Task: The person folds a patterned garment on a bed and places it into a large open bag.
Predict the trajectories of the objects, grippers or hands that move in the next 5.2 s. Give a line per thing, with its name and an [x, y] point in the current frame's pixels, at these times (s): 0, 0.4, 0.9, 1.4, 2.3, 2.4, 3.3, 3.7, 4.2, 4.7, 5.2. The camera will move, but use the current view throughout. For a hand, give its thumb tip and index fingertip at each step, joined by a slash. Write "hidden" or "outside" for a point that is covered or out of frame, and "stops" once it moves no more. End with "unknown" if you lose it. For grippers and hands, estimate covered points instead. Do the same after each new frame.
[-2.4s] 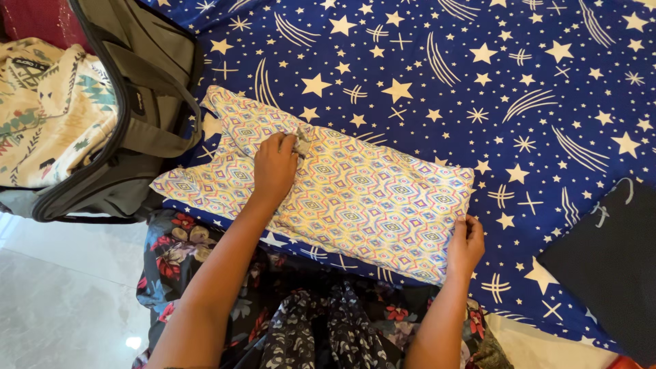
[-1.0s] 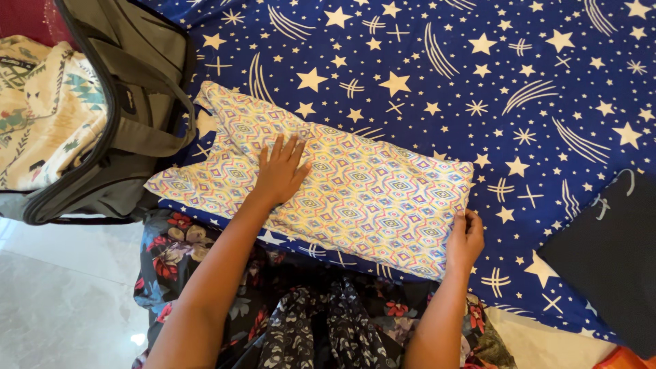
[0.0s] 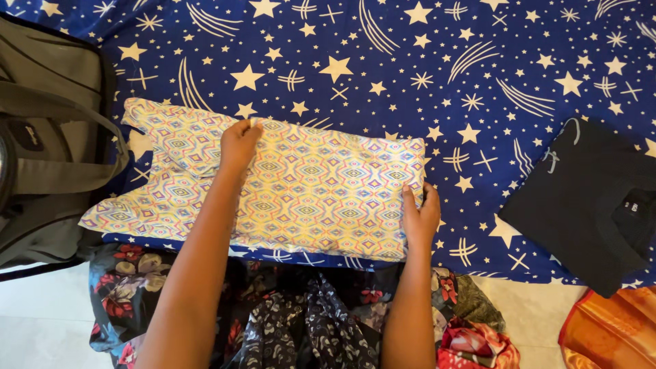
left hand: [261, 127]/[263, 128] [259, 135]/[253, 125] [251, 150]/[250, 126] [250, 167]/[240, 140] [238, 239]/[235, 232] [237, 239]/[232, 232] [238, 231]/[234, 217] [276, 245]/[272, 222] [310, 272]/[319, 238] [310, 271]/[319, 236] [310, 266]/[321, 234]
right hand: [406, 187]/[420, 184] [404, 187]/[419, 182] [406, 187]/[420, 182] [409, 186]/[422, 182] [409, 241]/[430, 234] [408, 243]/[430, 234] [420, 245]/[432, 242] [351, 232]/[364, 223] [341, 182]/[376, 165] [371, 147]/[400, 133] [382, 151]/[405, 134]

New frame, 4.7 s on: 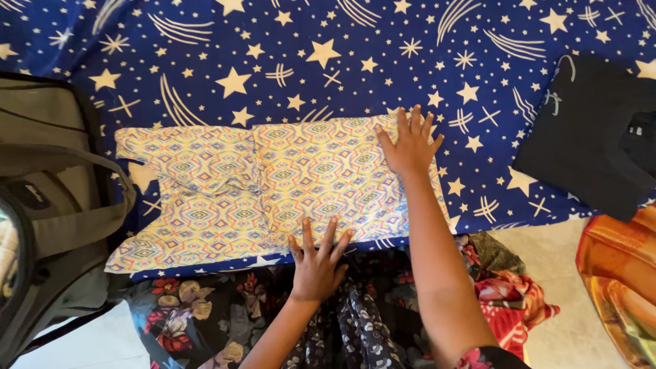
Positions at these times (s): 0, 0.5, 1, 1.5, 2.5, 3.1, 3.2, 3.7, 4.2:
yellow and white patterned garment: [282, 192] [282, 192] [282, 192] [282, 192] [282, 192] [289, 182] [295, 179] [293, 182] [289, 183]
left hand: [347, 267]/[350, 231] [346, 263]/[351, 229] [347, 259]/[350, 230] [405, 227]/[398, 194] [273, 139]/[260, 118] [179, 240]/[138, 241] [163, 246]/[134, 249] [199, 235]/[155, 255] [204, 234]/[155, 251]
right hand: [378, 130]/[403, 109] [390, 131]/[409, 109] [396, 177]/[415, 155] [398, 192]/[419, 166] [392, 197]/[414, 173] [396, 194]/[419, 170] [399, 195]/[422, 171] [322, 220]/[343, 185] [275, 241]/[281, 196]

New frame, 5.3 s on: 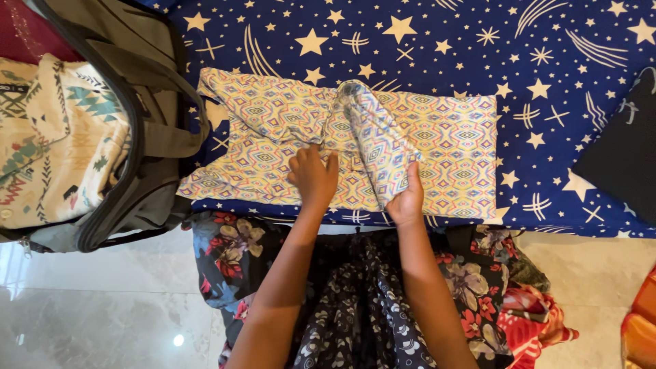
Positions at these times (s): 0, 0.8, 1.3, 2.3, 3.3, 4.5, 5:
yellow and white patterned garment: [346, 149] [345, 150] [356, 151] [329, 138] [311, 141] [412, 145] [412, 145]
left hand: [335, 154]/[317, 147] [429, 178]/[393, 135] [369, 146]/[362, 133] [209, 120]/[204, 104] [216, 182]/[185, 182] [419, 337]/[425, 322] [417, 319]/[425, 321]
right hand: [416, 162]/[396, 149] [423, 175]/[394, 159] [367, 187]/[369, 166] [391, 207]/[404, 177] [433, 161]/[439, 162] [492, 148]/[512, 129] [468, 123]/[482, 103]

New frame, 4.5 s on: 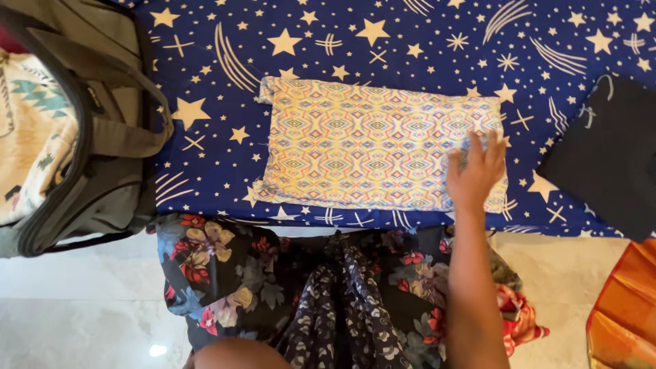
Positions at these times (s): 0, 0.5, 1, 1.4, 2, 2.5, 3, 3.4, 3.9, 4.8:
yellow and white patterned garment: [383, 147] [383, 147] [381, 146] [389, 150] [380, 151] [377, 153] [386, 156] [384, 159] [387, 161] [383, 157]
left hand: [370, 331]/[376, 316] [370, 313]/[377, 316] [250, 187]/[245, 180] [281, 194]/[269, 175] [262, 192]/[258, 180] [265, 192]/[255, 184] [271, 198]/[264, 186] [270, 201]/[262, 190] [269, 198]/[263, 189] [271, 199]/[260, 180]
right hand: [454, 152]/[472, 134] [433, 128]/[447, 110] [437, 130]/[448, 112] [405, 170]/[418, 148] [387, 180]/[401, 159] [379, 169]/[393, 151] [302, 90]/[298, 83] [290, 69]/[295, 72] [287, 88]/[293, 92] [286, 78]/[289, 81]

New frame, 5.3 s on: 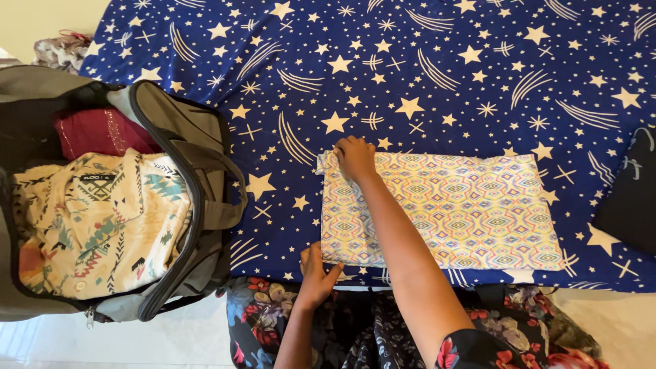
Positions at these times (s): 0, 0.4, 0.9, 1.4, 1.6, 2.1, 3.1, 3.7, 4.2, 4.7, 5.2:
left hand: [341, 266]/[323, 242] [335, 260]/[323, 242] [327, 248]/[316, 238] [402, 193]/[406, 181] [383, 164]/[381, 153] [370, 159]/[367, 159] [439, 187]/[434, 168] [387, 187]/[378, 167] [340, 204]/[325, 188] [406, 262]/[402, 238] [405, 261]/[406, 239]
right hand: [336, 149]/[338, 148] [331, 174]/[343, 154] [333, 224]/[330, 201] [486, 180]/[499, 158] [516, 173]/[527, 156] [532, 165]/[538, 164] [450, 186]/[456, 166] [535, 177]/[537, 165] [540, 193]/[547, 186] [405, 253]/[403, 228] [450, 235]/[456, 211]

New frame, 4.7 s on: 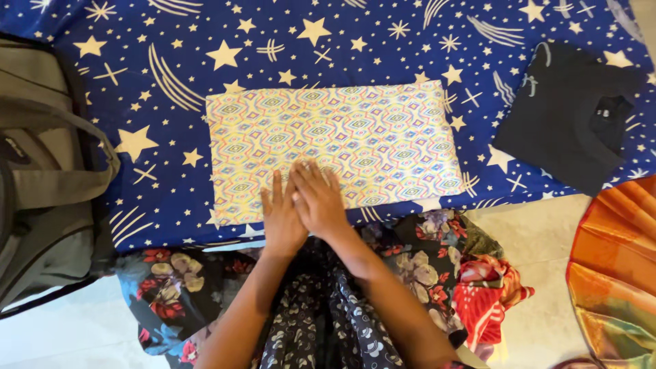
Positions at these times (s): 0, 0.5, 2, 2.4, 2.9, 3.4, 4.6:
left hand: [305, 203]/[300, 179] [305, 203]/[305, 179] [306, 201]/[305, 176] [308, 201]/[305, 174] [289, 205]/[285, 178] [276, 198]/[265, 171] [274, 203]/[260, 176]
right hand: [299, 194]/[295, 168] [348, 172]/[354, 146] [441, 156]/[458, 140] [358, 182]/[374, 153] [295, 204]/[298, 174] [295, 204]/[299, 177] [300, 207]/[301, 181]

